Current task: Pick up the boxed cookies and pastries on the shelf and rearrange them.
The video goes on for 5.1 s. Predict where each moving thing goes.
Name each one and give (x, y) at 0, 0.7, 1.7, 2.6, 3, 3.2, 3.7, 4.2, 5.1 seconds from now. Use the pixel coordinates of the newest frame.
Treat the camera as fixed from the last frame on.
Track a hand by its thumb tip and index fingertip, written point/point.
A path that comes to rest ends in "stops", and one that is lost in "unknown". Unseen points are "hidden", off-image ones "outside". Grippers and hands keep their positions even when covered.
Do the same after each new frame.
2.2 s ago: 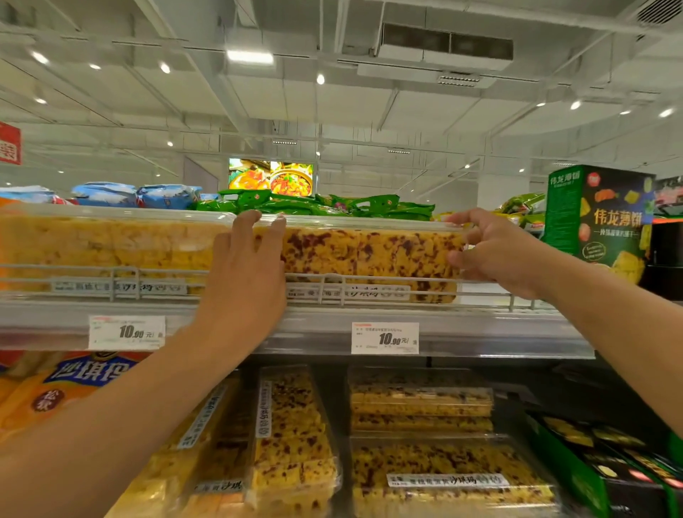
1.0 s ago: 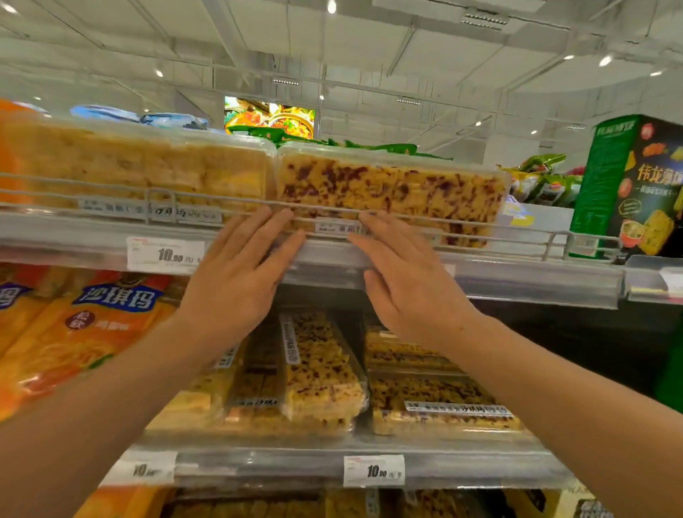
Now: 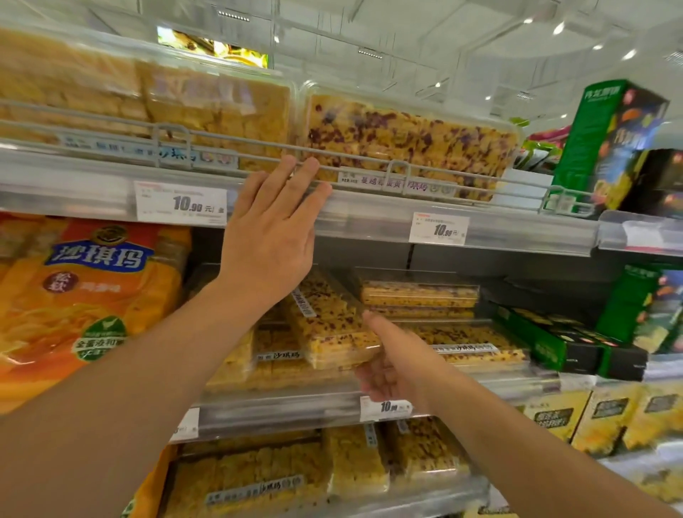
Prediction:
clear box of cranberry sachima: (329, 315) (379, 320) (468, 312) (483, 318) (497, 320) (497, 322) (392, 359) stops
clear box of almond sachima: (226, 347) (226, 347) (226, 347) (226, 347) (226, 347) (226, 347) (226, 347) (203, 327) (255, 308)
left hand: (305, 210)/(316, 179) (361, 309)/(364, 276) (412, 330)/(381, 280) (404, 330)/(380, 281) (412, 334)/(383, 280) (411, 339)/(389, 276) (235, 367)/(246, 385) (195, 332)/(209, 354) (160, 335)/(167, 304)
right hand: (359, 318)/(357, 345) (424, 325)/(417, 316) (520, 323)/(506, 292) (526, 335)/(504, 308) (532, 328)/(513, 288) (535, 319)/(532, 261) (288, 373)/(283, 301) (193, 409)/(185, 326) (310, 304)/(299, 257)

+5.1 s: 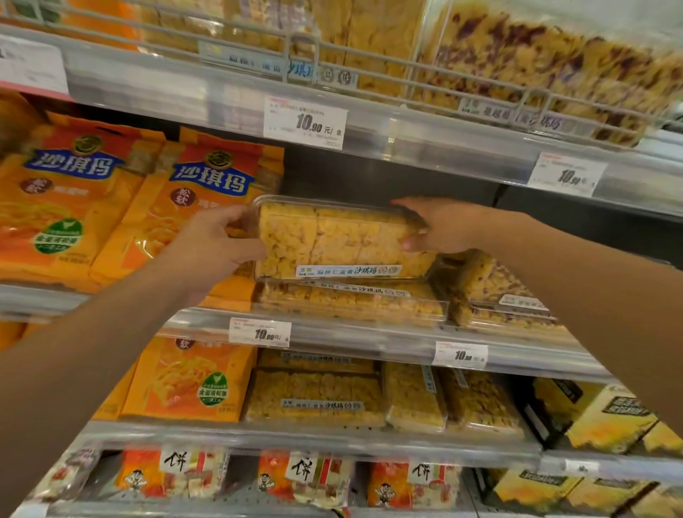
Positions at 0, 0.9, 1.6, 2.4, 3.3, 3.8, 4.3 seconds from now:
clear box of almond sachima: (344, 242) (353, 246) (364, 252) stops
clear box of almond sachima: (413, 397) (413, 397) (413, 397) (413, 397) (368, 396) (333, 388) (324, 383)
left hand: (268, 252)/(277, 224) (276, 267)/(263, 213) (337, 418)/(345, 389) (404, 425)/(371, 411) (339, 415)/(331, 417) (278, 382)/(273, 362) (260, 391)/(255, 369)
right hand: (399, 246)/(390, 198) (420, 270)/(409, 217) (434, 379)/(423, 347) (439, 405)/(435, 419) (416, 432)/(416, 435) (395, 399)/(411, 385) (387, 398)/(395, 381)

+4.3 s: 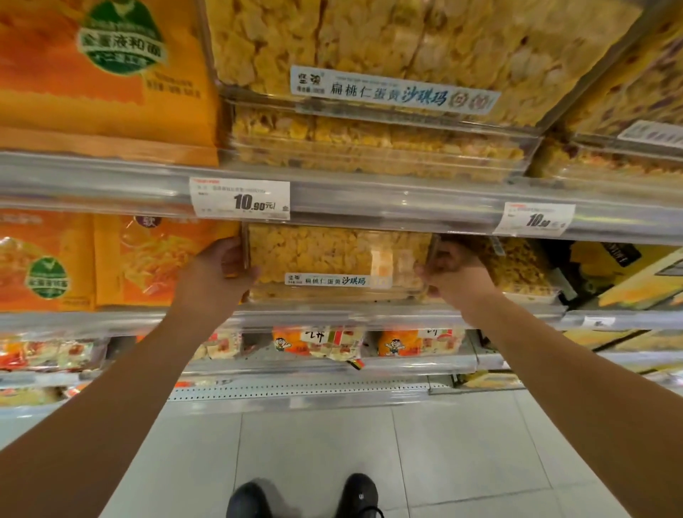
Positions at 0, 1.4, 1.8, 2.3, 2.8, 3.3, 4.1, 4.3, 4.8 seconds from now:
clear box of cranberry sachima: (521, 269) (521, 269) (521, 269) (521, 269) (521, 269) (530, 270) (589, 275) (589, 277) (596, 278)
left hand: (259, 272)/(248, 248) (246, 265)/(236, 242) (248, 267)/(237, 245) (271, 319)/(264, 303) (415, 334)/(423, 339) (487, 323)/(499, 320) (497, 262)/(493, 235) (477, 261)/(471, 220) (465, 262)/(469, 221)
right hand: (412, 272)/(422, 253) (412, 272)/(415, 252) (411, 279)/(413, 253) (418, 296)/(428, 267) (526, 307)/(525, 307) (535, 280)/(524, 286) (589, 273)/(581, 265) (587, 267)/(588, 242) (587, 270)/(595, 244)

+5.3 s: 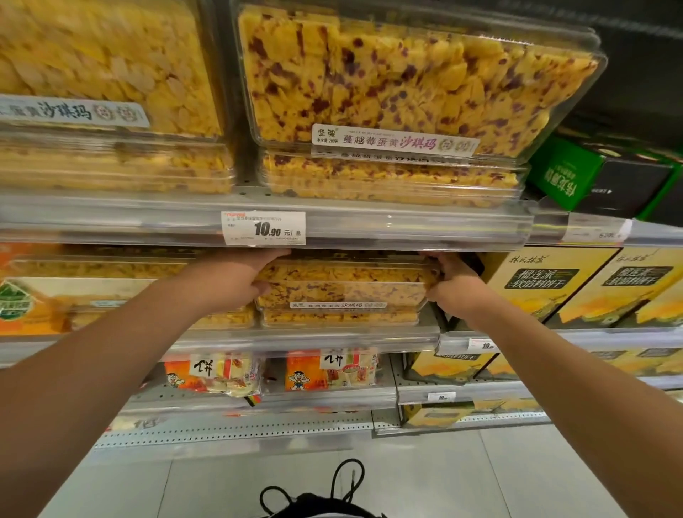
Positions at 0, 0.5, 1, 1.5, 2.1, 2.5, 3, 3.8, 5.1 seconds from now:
clear box of cranberry sachima: (344, 285) (346, 284) (397, 283) stops
slim black cracker box: (677, 181) (677, 181) (677, 181) (677, 181) (677, 181) (675, 172) outside hidden outside
left hand: (273, 283)/(288, 241) (281, 286)/(292, 235) (366, 286)/(403, 259) (445, 286)/(497, 244) (503, 264)/(510, 219) (508, 257)/(513, 217) outside outside outside
right hand: (428, 291)/(417, 253) (422, 297)/(418, 252) (485, 293)/(490, 254) (649, 276)/(662, 238) (640, 243)/(657, 191) (634, 227)/(675, 149) outside unknown

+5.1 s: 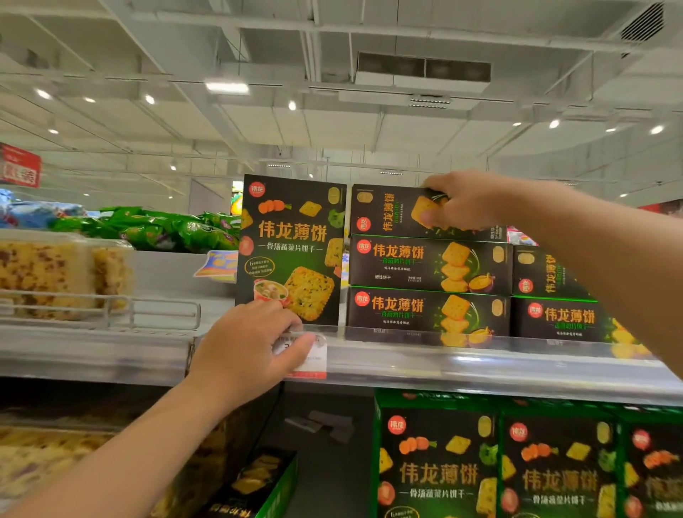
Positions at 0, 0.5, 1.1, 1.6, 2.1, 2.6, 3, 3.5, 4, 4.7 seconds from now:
slim black cracker box: (254, 486) (254, 486) (232, 516) (239, 479) (260, 508) (355, 344) (439, 157) (437, 162) (427, 161) (397, 168)
left hand: (313, 336)/(300, 339) (255, 358)/(268, 322) (221, 363)/(240, 329) (213, 364)/(240, 329) (195, 436)/(219, 368) (277, 330)/(281, 301) (322, 326)/(304, 334) (325, 328)/(306, 344) (324, 328)/(306, 344) (294, 324)/(298, 312)
right hand: (416, 215)/(423, 203) (340, 307)/(320, 290) outside (204, 501)/(231, 419) (224, 447)/(291, 340) (322, 422)/(351, 303) (449, 206)/(440, 118) (428, 196)/(410, 141) (402, 184)/(401, 138) (275, 186)/(264, 143)

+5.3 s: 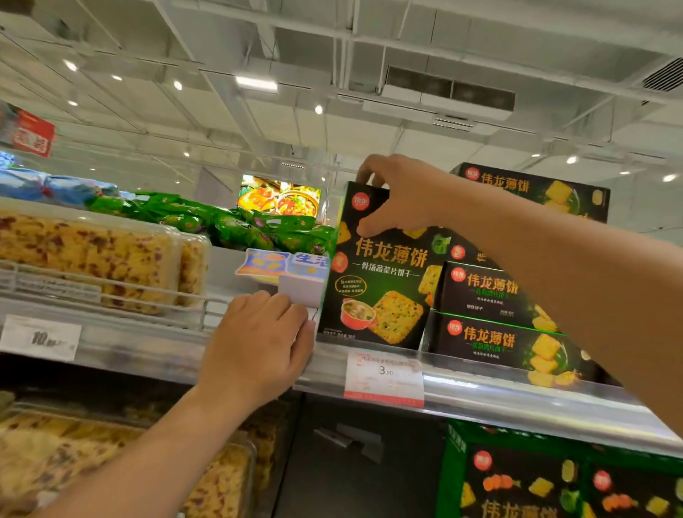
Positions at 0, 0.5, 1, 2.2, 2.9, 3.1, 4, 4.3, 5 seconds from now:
slim black cracker box: (531, 194) (531, 194) (531, 194) (531, 194) (531, 194) (531, 194) (545, 195) (466, 140) (331, 316)
large green and black vegetable cracker box: (386, 267) (417, 227) (389, 448) (377, 498) (383, 493) stops
left hand: (308, 318)/(290, 333) (308, 321)/(286, 334) (347, 348)/(328, 341) (342, 335)/(321, 343) (362, 325)/(320, 356) (404, 312)/(358, 330) (392, 308)/(366, 335) (343, 318)/(315, 331) (257, 326)/(246, 306)
right hand: (355, 229)/(356, 182) (400, 213)/(404, 109) (376, 491)/(383, 361) (346, 451)/(339, 381) (442, 406)/(421, 372) (499, 282)/(484, 262) (492, 213)/(499, 157) (422, 155)/(426, 75) (304, 316)/(297, 276)

